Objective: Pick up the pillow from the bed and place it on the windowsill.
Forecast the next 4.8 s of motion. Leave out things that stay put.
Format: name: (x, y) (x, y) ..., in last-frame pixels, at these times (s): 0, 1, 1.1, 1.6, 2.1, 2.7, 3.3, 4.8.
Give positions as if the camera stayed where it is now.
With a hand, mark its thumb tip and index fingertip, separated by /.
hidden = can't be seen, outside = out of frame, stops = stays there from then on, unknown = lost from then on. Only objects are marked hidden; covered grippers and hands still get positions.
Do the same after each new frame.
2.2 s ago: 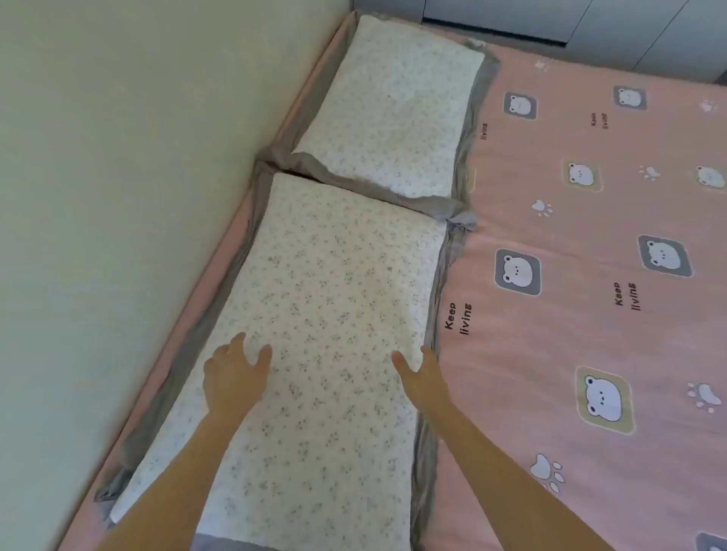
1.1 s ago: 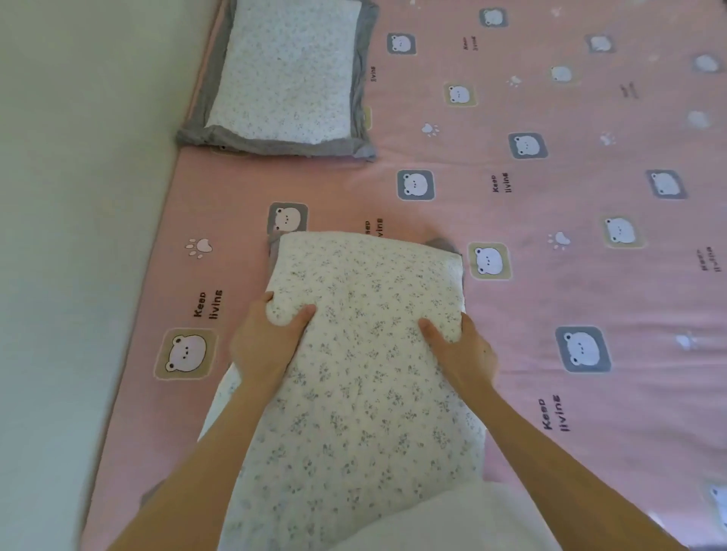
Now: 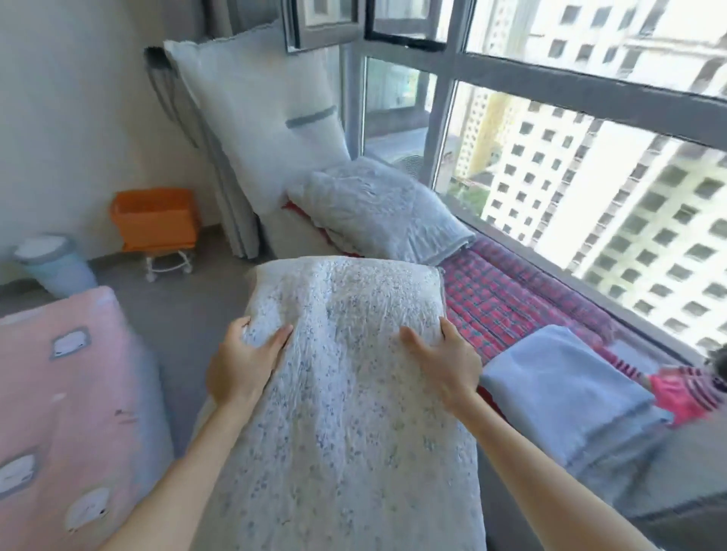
white floral pillow with gray frill: (346, 409) (364, 169) (359, 157) (378, 176) (386, 176) hidden hidden hidden
left hand: (288, 321)/(253, 316) (407, 114)/(408, 101) (409, 105)/(415, 91) (357, 178)/(357, 173) (335, 176)/(335, 177) (24, 335)/(26, 342) unknown
right hand: (405, 323)/(432, 321) (417, 174)/(439, 193) (399, 169)/(418, 187) (392, 179)/(407, 178) (355, 185)/(360, 187) (103, 264)/(116, 267) outside unknown

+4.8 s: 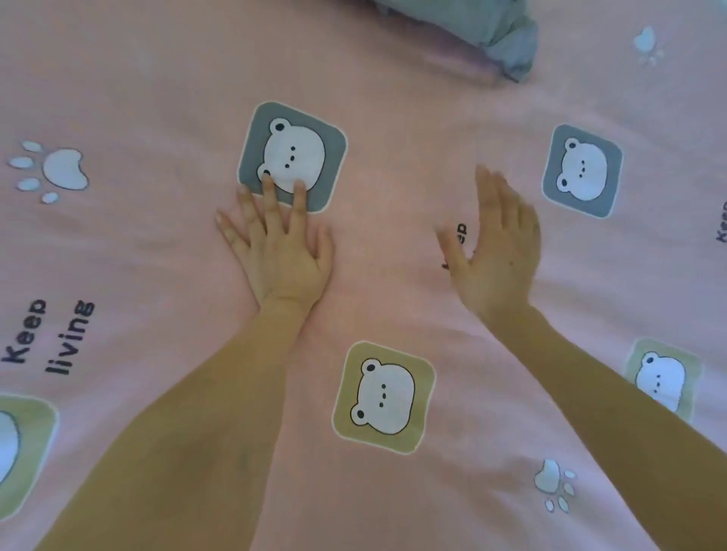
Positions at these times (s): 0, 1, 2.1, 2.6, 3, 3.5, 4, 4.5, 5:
white floral pillow with gray frill: (471, 20) outside (528, 522) (484, 463) (489, 468) outside hidden hidden hidden
left hand: (321, 230)/(299, 190) (312, 226)/(294, 185) (280, 536)/(266, 489) (318, 395)/(264, 358) (386, 398)/(329, 360) (385, 529)/(312, 460) unknown
right hand: (443, 215)/(483, 169) outside outside (613, 507)/(641, 436) (572, 385)/(637, 347) (617, 537)/(643, 478) outside unknown

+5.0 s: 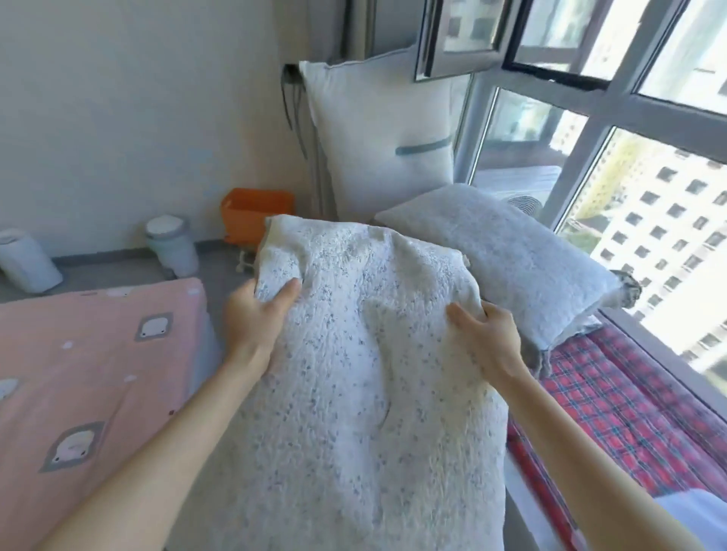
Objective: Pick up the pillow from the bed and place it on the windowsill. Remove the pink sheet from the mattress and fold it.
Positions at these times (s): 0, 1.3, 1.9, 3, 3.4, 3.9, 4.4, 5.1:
white floral pillow with gray frill: (363, 392) (502, 212) hidden hidden hidden hidden hidden hidden
left hand: (300, 279)/(290, 280) (429, 215)/(425, 223) (221, 258)/(233, 264) unknown
right hand: (450, 307)/(452, 322) (452, 210)/(458, 204) (268, 252)/(283, 256) unknown

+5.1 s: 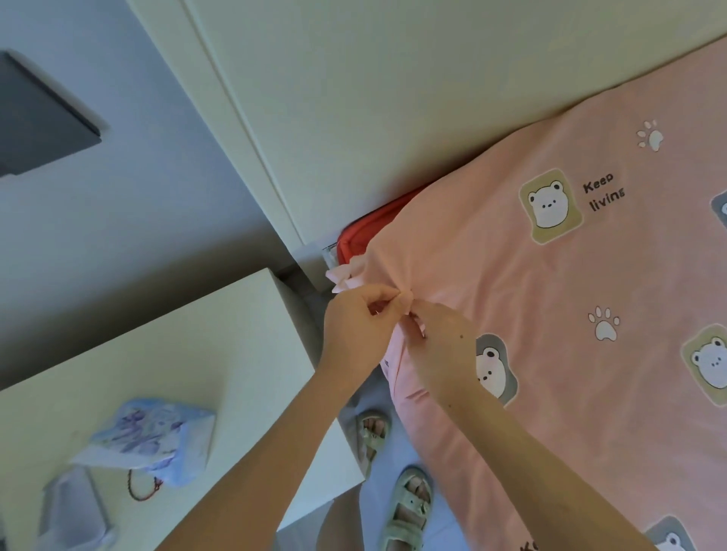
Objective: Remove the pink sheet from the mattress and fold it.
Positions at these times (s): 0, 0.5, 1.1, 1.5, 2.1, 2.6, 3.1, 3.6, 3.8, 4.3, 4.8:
pink bear-print bed sheet: (568, 284) (581, 285) (643, 313) (686, 202) outside stops
left hand: (401, 289)/(405, 293) (363, 277)/(374, 262) (374, 76)/(396, 79) outside (313, 298)/(344, 274) (624, 485)/(640, 480) unknown
right hand: (405, 310)/(402, 326) (466, 301)/(465, 319) (565, 262)/(589, 287) (484, 264)/(522, 311) (445, 334)/(433, 320) outside unknown

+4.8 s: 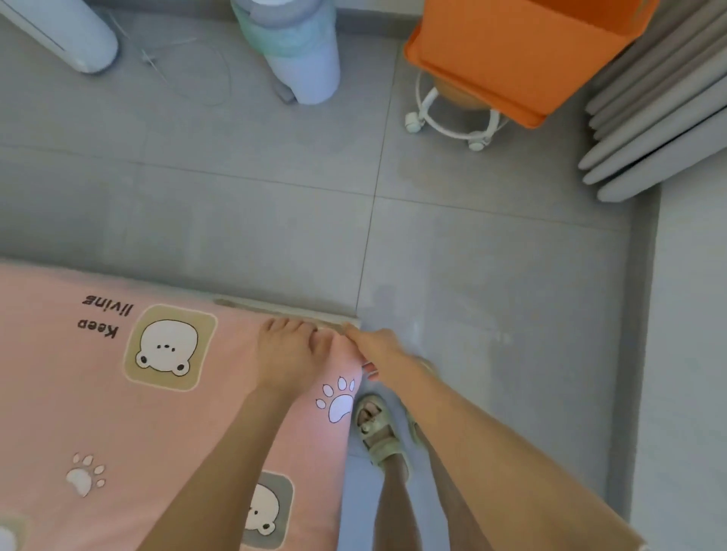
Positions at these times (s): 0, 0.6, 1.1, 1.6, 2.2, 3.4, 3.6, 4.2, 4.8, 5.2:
pink bear-print bed sheet: (159, 420) (140, 426) (141, 428) (93, 496) (118, 477) (219, 415) outside stops
left hand: (323, 334)/(314, 347) (316, 340)/(320, 337) (291, 331)/(290, 332) (187, 305)/(183, 326) (232, 298)/(200, 315) (271, 151)/(274, 133) (228, 190)/(238, 173) outside unknown
right hand: (340, 327)/(355, 348) (348, 331)/(348, 352) (353, 350)/(351, 364) (331, 508)/(344, 550) (340, 383)/(338, 392) (521, 337)/(515, 312) (501, 323)/(493, 302) outside/(316, 11) unknown

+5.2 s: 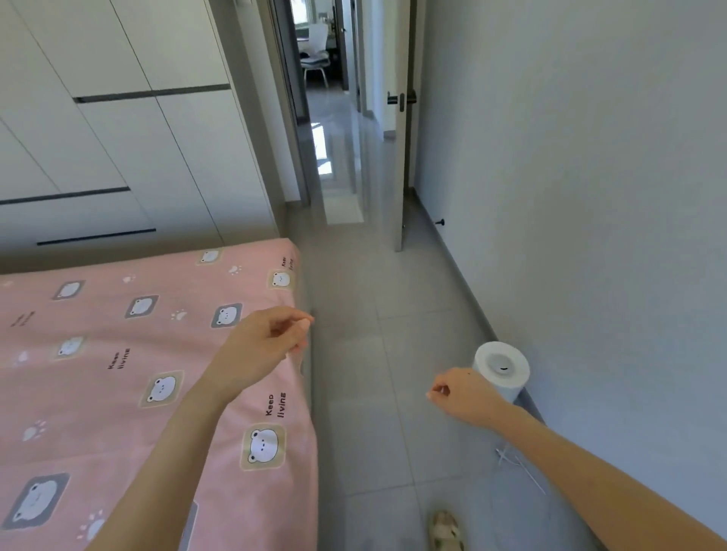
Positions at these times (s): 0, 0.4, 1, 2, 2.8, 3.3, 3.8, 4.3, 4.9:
pink bear-print bed sheet: (125, 386) (125, 386) (125, 386) (232, 253) (230, 230) (254, 235) (261, 228) (257, 214) (253, 244)
left hand: (304, 321)/(315, 324) (275, 227)/(281, 229) (256, 179)/(260, 179) (276, 226)/(275, 235) (273, 209)/(273, 215) (278, 227)/(278, 227) (263, 205)/(264, 208) (267, 190)/(267, 192) (260, 222)/(259, 221)
right hand: (430, 389)/(433, 401) (390, 282)/(396, 279) (335, 218)/(337, 218) (288, 240)/(291, 232) (286, 216)/(286, 221) (307, 206)/(310, 209) (312, 208)/(315, 210) (307, 198)/(312, 205) (308, 223)/(311, 225)

